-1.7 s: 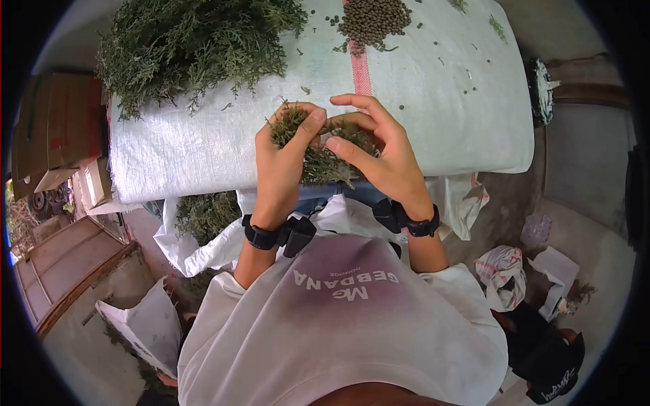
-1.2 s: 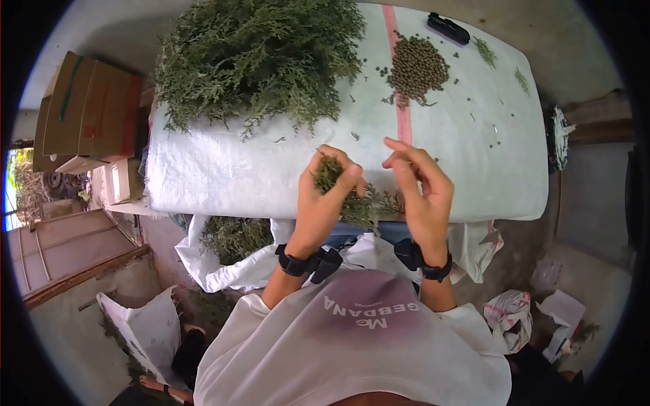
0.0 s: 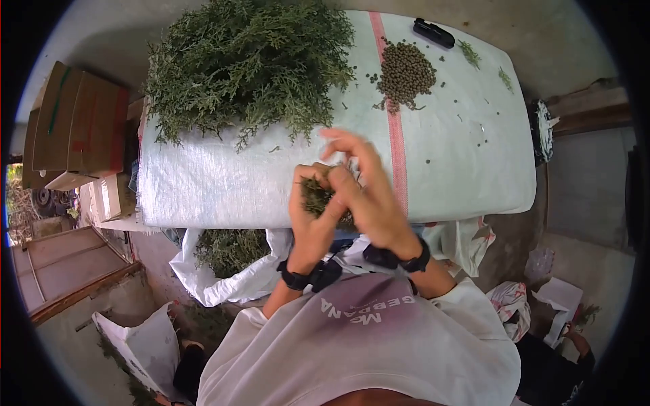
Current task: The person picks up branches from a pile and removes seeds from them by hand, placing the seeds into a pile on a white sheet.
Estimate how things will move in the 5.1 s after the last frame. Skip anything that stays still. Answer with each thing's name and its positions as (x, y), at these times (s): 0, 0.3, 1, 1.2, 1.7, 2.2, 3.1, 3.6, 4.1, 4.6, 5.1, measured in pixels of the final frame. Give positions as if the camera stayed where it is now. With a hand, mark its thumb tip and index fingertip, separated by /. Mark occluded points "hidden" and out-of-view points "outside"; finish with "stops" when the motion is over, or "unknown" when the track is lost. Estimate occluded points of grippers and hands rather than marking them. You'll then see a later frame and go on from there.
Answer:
bunch of green cypress sprigs: (323, 201) (316, 199) (338, 190) (337, 184) (312, 205) (297, 197) (308, 203) (323, 220) (368, 200) (387, 184) (383, 138)
single green cypress sprig: hidden hidden (366, 130) (357, 167) (366, 162) hidden hidden hidden hidden hidden hidden
single green cypress sprig: hidden hidden hidden hidden hidden hidden (357, 119) (351, 139) (397, 168) hidden hidden
left hand: (343, 190)/(325, 183) (329, 185)/(306, 177) (340, 158)/(337, 150) (330, 150)/(332, 142) (313, 171)/(308, 168) (287, 169)/(284, 169) (304, 179)/(292, 182) (326, 187)/(320, 185) (379, 162)/(371, 148) (405, 158)/(398, 152) (403, 115)/(396, 112)
right hand: (341, 161)/(336, 133) (333, 154)/(317, 122) (402, 153)/(402, 141) (379, 181)/(379, 167) (388, 165)/(388, 150) (321, 158)/(310, 144) (328, 187)/(326, 172) (378, 126)/(377, 115) (411, 187)/(414, 182) (449, 154)/(451, 134) (409, 103)/(405, 102)

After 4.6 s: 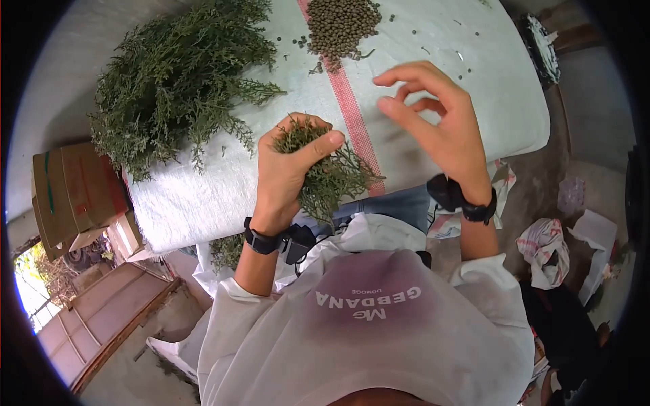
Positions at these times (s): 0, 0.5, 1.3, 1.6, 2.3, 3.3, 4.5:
bunch of green cypress sprigs: (321, 168) (307, 113) (299, 126) (290, 124) (280, 118) (287, 122) (291, 121)
small round brown seed: (393, 115) (393, 115) (389, 113) (388, 110) (303, 64) (312, 80) (309, 91)
left hand: (335, 130)/(328, 123) (322, 77)/(318, 74) (305, 86)/(309, 87) (300, 86)/(302, 88) (283, 82)/(290, 77) (290, 88)/(291, 85) (297, 92)/(294, 90)
right hand: (392, 107)/(387, 78) (324, 59)/(324, 59) (399, 114)/(394, 104) (397, 111)/(393, 102) (303, 62)/(292, 57) (312, 78)/(302, 73) (316, 89)/(306, 80)

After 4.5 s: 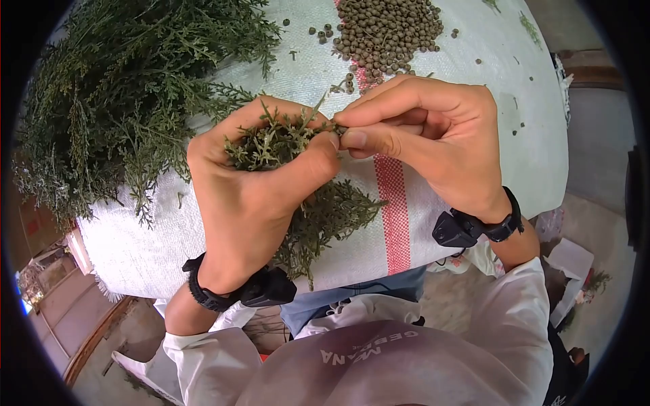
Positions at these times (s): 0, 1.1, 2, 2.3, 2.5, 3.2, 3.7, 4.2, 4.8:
bunch of green cypress sprigs: (307, 195) (298, 189) (324, 214) (326, 214) (312, 211) (319, 199) (318, 212) (322, 207) (319, 216)
small bunch of sprigs with seeds on the tips: hidden (409, 97) (470, 130) (469, 123) (461, 88) (507, 133) (474, 103) (451, 86) (467, 120)
left hand: (325, 137)/(316, 128) (294, 106)/(301, 77) (365, 156)/(356, 134) (373, 166)/(349, 132) (359, 162)/(333, 132) (341, 135)/(328, 109) (358, 128)/(360, 116) (351, 137)/(354, 131) (339, 149)/(339, 136)
right hand: (363, 138)/(348, 115) (451, 32)/(408, 16) (395, 154)/(378, 126) (406, 129)/(391, 115) (412, 105)/(397, 93) (442, 153)/(400, 122) (401, 92)/(397, 81) (405, 97)/(399, 84) (385, 147)/(379, 111)

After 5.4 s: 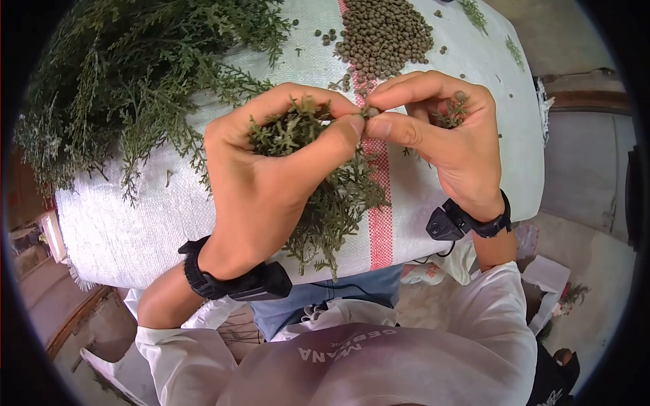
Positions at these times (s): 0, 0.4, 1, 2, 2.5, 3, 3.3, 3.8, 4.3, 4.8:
bunch of green cypress sprigs: (323, 187) (320, 183) (317, 188) (334, 193) (313, 198) (319, 192) (326, 204) (321, 196) stops
small bunch of sprigs with seeds on the tips: (449, 114) (445, 115) (453, 116) (437, 164) (471, 133) (475, 152) (467, 80) (441, 88) (444, 109) (433, 117)
left hand: (346, 125)/(345, 116) (348, 128)/(348, 118) (359, 134)/(358, 123) (396, 124)/(366, 104) (359, 94)/(358, 61) (354, 97)/(359, 91) (360, 133)/(363, 131) (351, 126)/(351, 124) (337, 111)/(340, 115) (346, 115)/(345, 117)
right hand: (378, 134)/(377, 108) (374, 140)/(376, 116) (383, 139)/(387, 117) (378, 166)/(380, 155) (423, 136)/(417, 141) (418, 165)/(402, 164) (442, 78)/(444, 70) (415, 89)/(415, 78) (386, 103)/(373, 87) (376, 114)/(362, 102)

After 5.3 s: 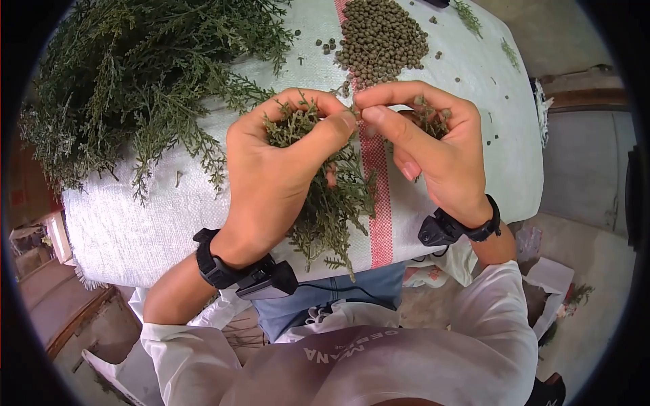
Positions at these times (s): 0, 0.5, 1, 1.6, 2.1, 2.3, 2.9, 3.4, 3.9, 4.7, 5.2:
bunch of green cypress sprigs: (325, 188) (281, 200) (112, 192) (186, 138) (249, 177) (263, 173) (302, 192) (306, 184) (304, 180) (301, 180) (297, 180)
small bunch of sprigs with seeds on the tips: (429, 120) (432, 123) (359, 150) (461, 87) (468, 84) (470, 83) (459, 83) (412, 96) (422, 99) (415, 105) (418, 111)
left hand: (346, 118)/(346, 120) (311, 101)/(296, 106) unknown
right hand: (374, 117)/(359, 101) (386, 135)/(379, 117) (331, 169)/(317, 151) (365, 81)/(359, 71) (356, 80)/(342, 60) (374, 75)/(365, 61) (364, 85)/(361, 76) (365, 99)/(356, 85) (375, 88)/(349, 75) (357, 99)/(342, 89) unknown

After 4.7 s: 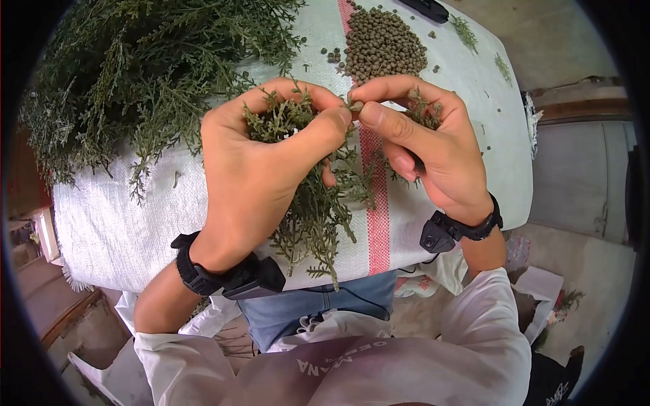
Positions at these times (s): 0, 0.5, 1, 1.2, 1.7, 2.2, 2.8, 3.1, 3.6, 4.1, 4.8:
bunch of green cypress sprigs: (311, 183) (307, 183) (304, 182) (312, 181) (310, 183) (313, 178) (308, 185) (342, 207) (319, 184) (314, 181) (312, 161)
small bunch of sprigs with seeds on the tips: (422, 115) (425, 120) (428, 125) (430, 123) (422, 124) (427, 126) (435, 149) (400, 148) (443, 155) (453, 147) (437, 145)
left hand: (335, 110)/(337, 113) (334, 113)/(335, 112) (337, 117)/(340, 119) (340, 114)/(338, 111) (336, 121)/(336, 119) (341, 114)/(343, 112) (310, 56)/(336, 93) (347, 83)/(353, 112) (361, 114)/(348, 90) (358, 141)/(351, 105) (332, 95)/(340, 66)

